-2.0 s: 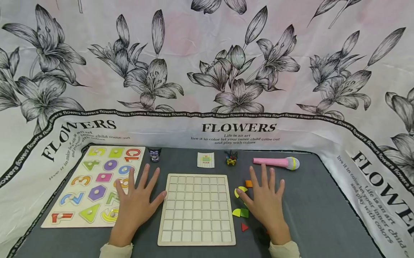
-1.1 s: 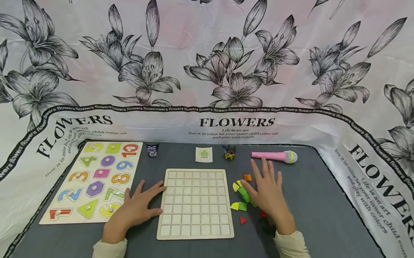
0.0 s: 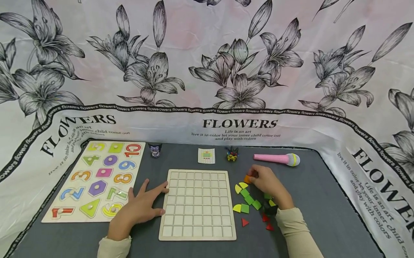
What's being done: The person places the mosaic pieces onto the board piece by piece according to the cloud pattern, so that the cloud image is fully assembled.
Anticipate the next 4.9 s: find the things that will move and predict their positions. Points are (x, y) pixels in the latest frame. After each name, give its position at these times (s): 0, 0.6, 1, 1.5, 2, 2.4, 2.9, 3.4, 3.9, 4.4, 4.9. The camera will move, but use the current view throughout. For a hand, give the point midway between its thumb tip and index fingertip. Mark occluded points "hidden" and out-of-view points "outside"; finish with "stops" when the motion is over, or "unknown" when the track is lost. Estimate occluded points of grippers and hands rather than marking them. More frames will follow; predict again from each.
orange square tile: (248, 179) (227, 177) (211, 178) (199, 181) stops
yellow quarter-circle tile: (243, 185) (243, 185) (243, 185) (243, 185) (243, 185) (243, 185) (243, 185) (242, 184) (238, 180) (216, 178) (207, 182)
right hand: (251, 177) (231, 174) (216, 175) (204, 178) (201, 180) (208, 178) (237, 176) (247, 185) (241, 179) (221, 177) (212, 180)

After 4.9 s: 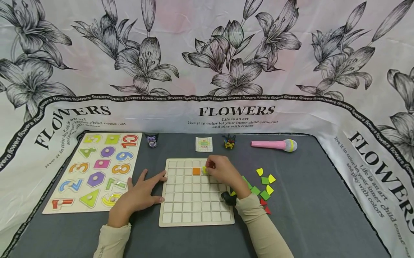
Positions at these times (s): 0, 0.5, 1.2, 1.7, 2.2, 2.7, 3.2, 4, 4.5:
yellow quarter-circle tile: (236, 176) (236, 176) (236, 176) (236, 176) (236, 176) (236, 175) (233, 172) (216, 178) (212, 179)
right hand: (210, 168) (208, 170) (213, 167) (238, 164) (242, 170) (235, 176) (237, 170) (222, 175) (217, 178)

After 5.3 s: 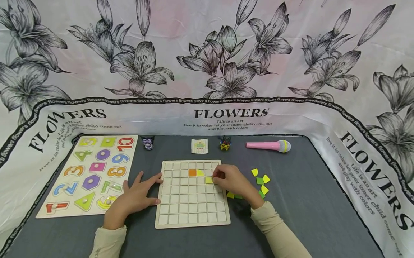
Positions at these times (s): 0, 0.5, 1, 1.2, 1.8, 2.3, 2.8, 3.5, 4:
yellow quarter-circle tile: (255, 172) (254, 172) (254, 172) (255, 172) (245, 171) (228, 177) (215, 184) (208, 188) (208, 188)
right hand: (217, 178) (238, 170) (256, 169) (257, 171) (250, 168) (233, 175) (220, 181) (212, 185) (211, 186)

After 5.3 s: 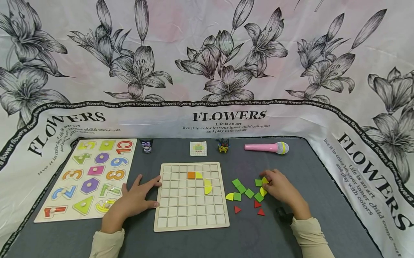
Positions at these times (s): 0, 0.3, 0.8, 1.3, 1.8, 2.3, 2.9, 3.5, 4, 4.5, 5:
yellow quarter-circle tile: (265, 181) (265, 181) (268, 181) (256, 177) (222, 176) (193, 175) (182, 175) stops
right hand: (263, 180) (264, 180) (267, 181) (258, 176) (226, 174) (199, 173) (186, 171) (187, 173) (211, 173) (242, 179) (265, 190)

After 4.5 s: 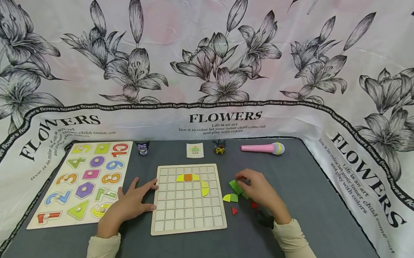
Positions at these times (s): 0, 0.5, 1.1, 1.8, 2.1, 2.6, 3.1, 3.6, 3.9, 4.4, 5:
yellow quarter-circle tile: (259, 192) (259, 192) (260, 193) (264, 193) (259, 188) (248, 185) (225, 185) (194, 187) (182, 186) (171, 187) (170, 187)
right hand: (239, 180) (261, 190) (260, 193) (265, 192) (259, 187) (249, 183) (228, 183) (199, 184) (187, 183) (175, 184) (176, 183)

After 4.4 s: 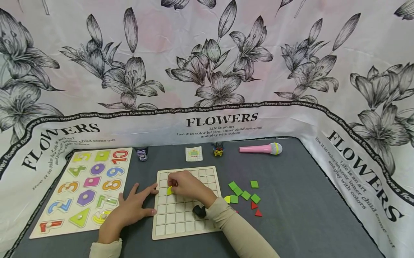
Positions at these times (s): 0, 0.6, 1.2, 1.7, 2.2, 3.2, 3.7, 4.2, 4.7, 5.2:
yellow quarter-circle tile: (228, 199) (228, 199) (228, 199) (227, 199) (226, 199) (209, 191) (177, 195) (169, 198) stops
right hand: (175, 187) (175, 187) (178, 187) (204, 186) (228, 197) (211, 190) (180, 193) (173, 196) (176, 195) (188, 202)

